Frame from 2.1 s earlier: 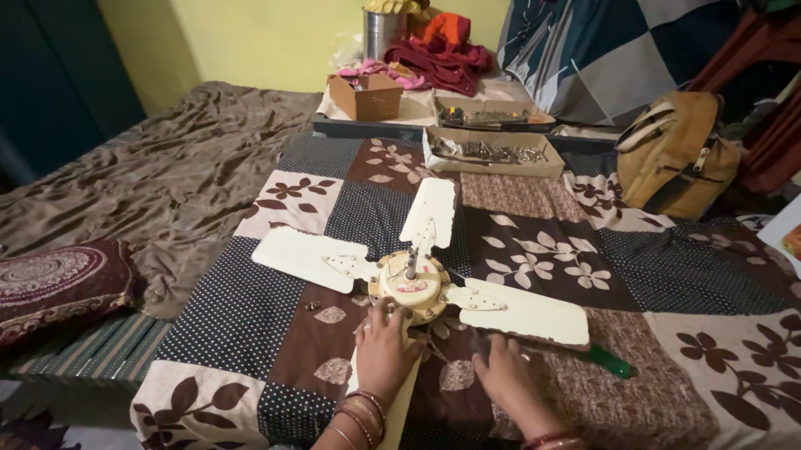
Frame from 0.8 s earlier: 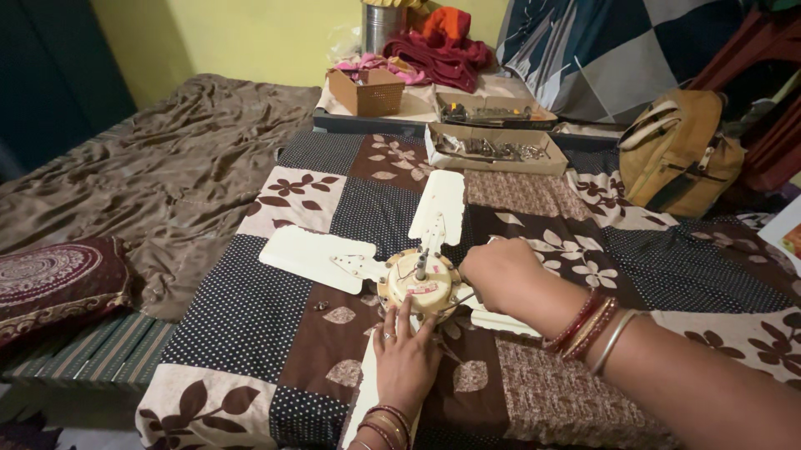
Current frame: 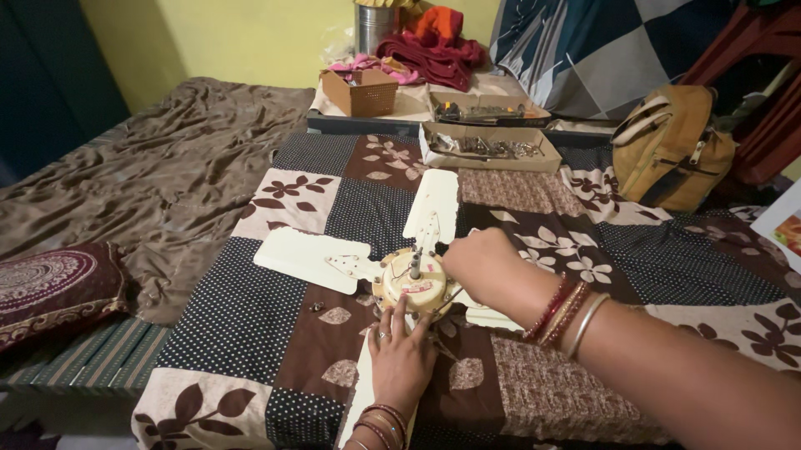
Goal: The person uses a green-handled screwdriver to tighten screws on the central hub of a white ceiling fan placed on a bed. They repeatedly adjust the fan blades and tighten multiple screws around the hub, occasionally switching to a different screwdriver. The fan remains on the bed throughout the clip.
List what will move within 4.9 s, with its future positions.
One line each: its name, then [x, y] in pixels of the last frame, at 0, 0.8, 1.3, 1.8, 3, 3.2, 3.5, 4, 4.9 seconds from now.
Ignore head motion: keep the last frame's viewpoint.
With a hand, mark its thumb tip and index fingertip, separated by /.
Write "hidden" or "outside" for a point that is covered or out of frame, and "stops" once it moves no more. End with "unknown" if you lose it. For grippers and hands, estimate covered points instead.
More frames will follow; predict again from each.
black-handled screwdriver: [456, 291] [449, 285] [451, 270] [450, 272] [440, 292] [440, 292] [447, 281] [440, 275] [451, 280]
right hand: [472, 270]/[468, 271] [470, 286]/[462, 267] [458, 281]/[450, 240] [460, 260]/[454, 244] [436, 286]/[430, 271] [424, 287]/[414, 258] [438, 267]/[436, 217] [439, 278]/[441, 243] [431, 252]/[463, 229]

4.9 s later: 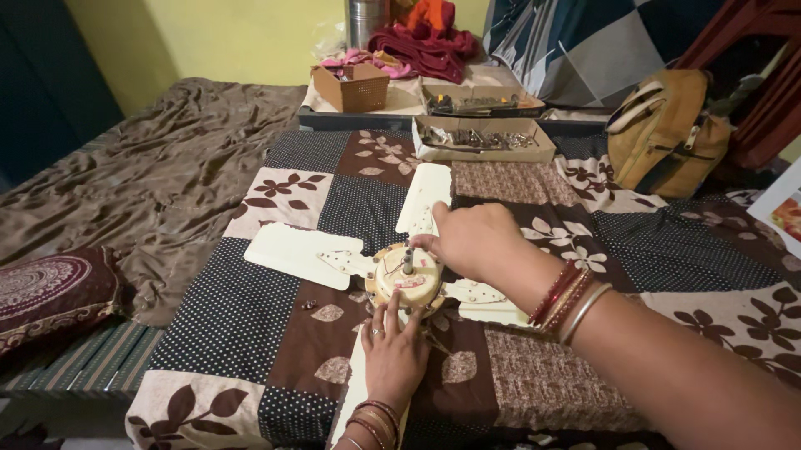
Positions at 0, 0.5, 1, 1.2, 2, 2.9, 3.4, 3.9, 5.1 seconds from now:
black-handled screwdriver: [439, 273] [431, 268] [433, 269] [439, 283] [450, 321] [458, 342] [462, 353] stops
left hand: [422, 342]/[417, 307] [424, 341]/[417, 306] [422, 342]/[417, 306] [421, 341]/[417, 307] [423, 342]/[413, 308] [422, 311]/[435, 296] [430, 299]/[423, 299] [427, 303]/[440, 283] [427, 303]/[432, 296]
right hand: [417, 245]/[448, 221] [436, 274]/[428, 265] [446, 265]/[430, 246] [461, 280]/[437, 284] [471, 365]/[460, 351] [429, 321]/[428, 305] [418, 328]/[428, 304] stops

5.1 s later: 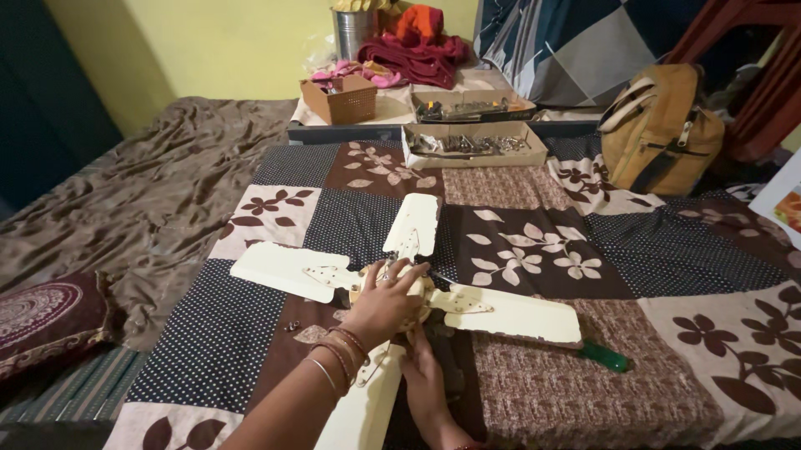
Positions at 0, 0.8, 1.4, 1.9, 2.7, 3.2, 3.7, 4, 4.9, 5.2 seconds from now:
left hand: [412, 320]/[417, 312] [413, 326]/[418, 309] [415, 316]/[415, 308] [412, 322]/[423, 307] [411, 326]/[431, 306] [409, 317]/[413, 314] [415, 319]/[416, 305] [368, 294]/[362, 300] [270, 324]/[262, 325] [276, 310]/[268, 309]

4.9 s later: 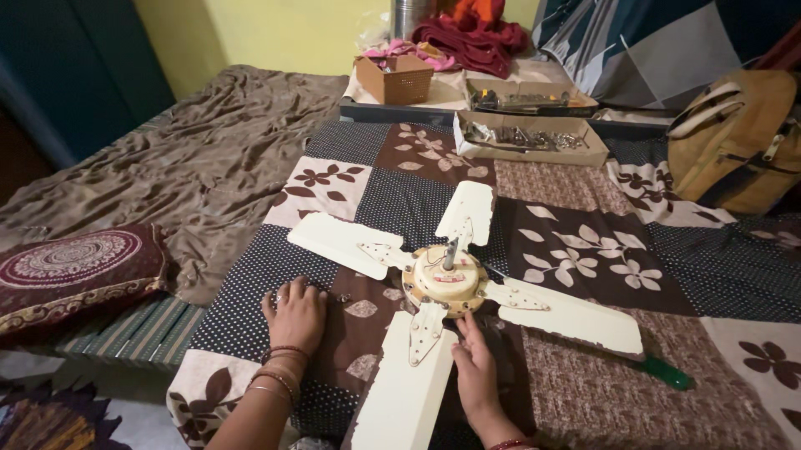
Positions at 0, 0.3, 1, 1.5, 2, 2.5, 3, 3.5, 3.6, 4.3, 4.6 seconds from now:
black-handled screwdriver: [501, 357] [501, 357] [490, 347] [482, 340] [528, 316] [483, 292] [476, 295] [469, 289] [464, 285] [459, 287] [450, 292]
left hand: [323, 297]/[314, 296] [334, 284]/[325, 281] [455, 358]/[408, 297] [451, 361]/[418, 308] [451, 363]/[439, 313] stops
right hand: [455, 343]/[468, 312] [457, 343]/[469, 311] [482, 339]/[485, 307] [483, 370]/[499, 339] [524, 330]/[528, 316] [496, 289]/[506, 280] [492, 293]/[497, 281] [482, 283]/[486, 266] [476, 282]/[482, 262] [486, 271]/[462, 263] [467, 276]/[453, 271]

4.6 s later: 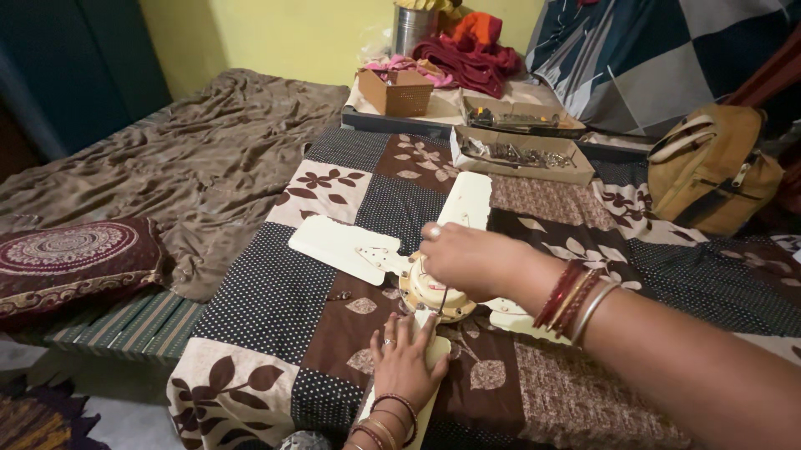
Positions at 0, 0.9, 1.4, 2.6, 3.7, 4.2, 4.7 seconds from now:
black-handled screwdriver: [447, 290] [430, 298] [431, 283] hidden hidden hidden hidden
left hand: [446, 357]/[431, 312] [444, 355]/[428, 313] [444, 355]/[428, 312] [443, 357]/[429, 313] [439, 315]/[437, 305] [444, 315]/[428, 304] [439, 311]/[435, 306]
right hand: [462, 277]/[450, 271] [437, 308]/[422, 300] [424, 302]/[423, 268] [510, 364]/[490, 349] [449, 357]/[455, 325] [453, 359]/[454, 335] [457, 355]/[453, 334]

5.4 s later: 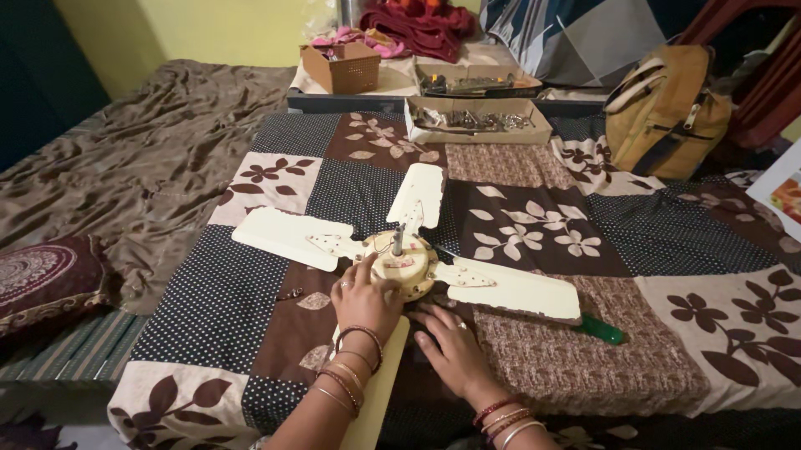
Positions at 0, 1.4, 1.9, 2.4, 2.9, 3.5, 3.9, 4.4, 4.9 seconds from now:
left hand: [399, 294]/[395, 287] [396, 294]/[393, 287] [401, 295]/[386, 284] [394, 287]/[390, 286] [402, 293]/[387, 284] [396, 291]/[383, 281] [396, 288]/[383, 272] [394, 292]/[392, 289] [388, 291]/[388, 281]

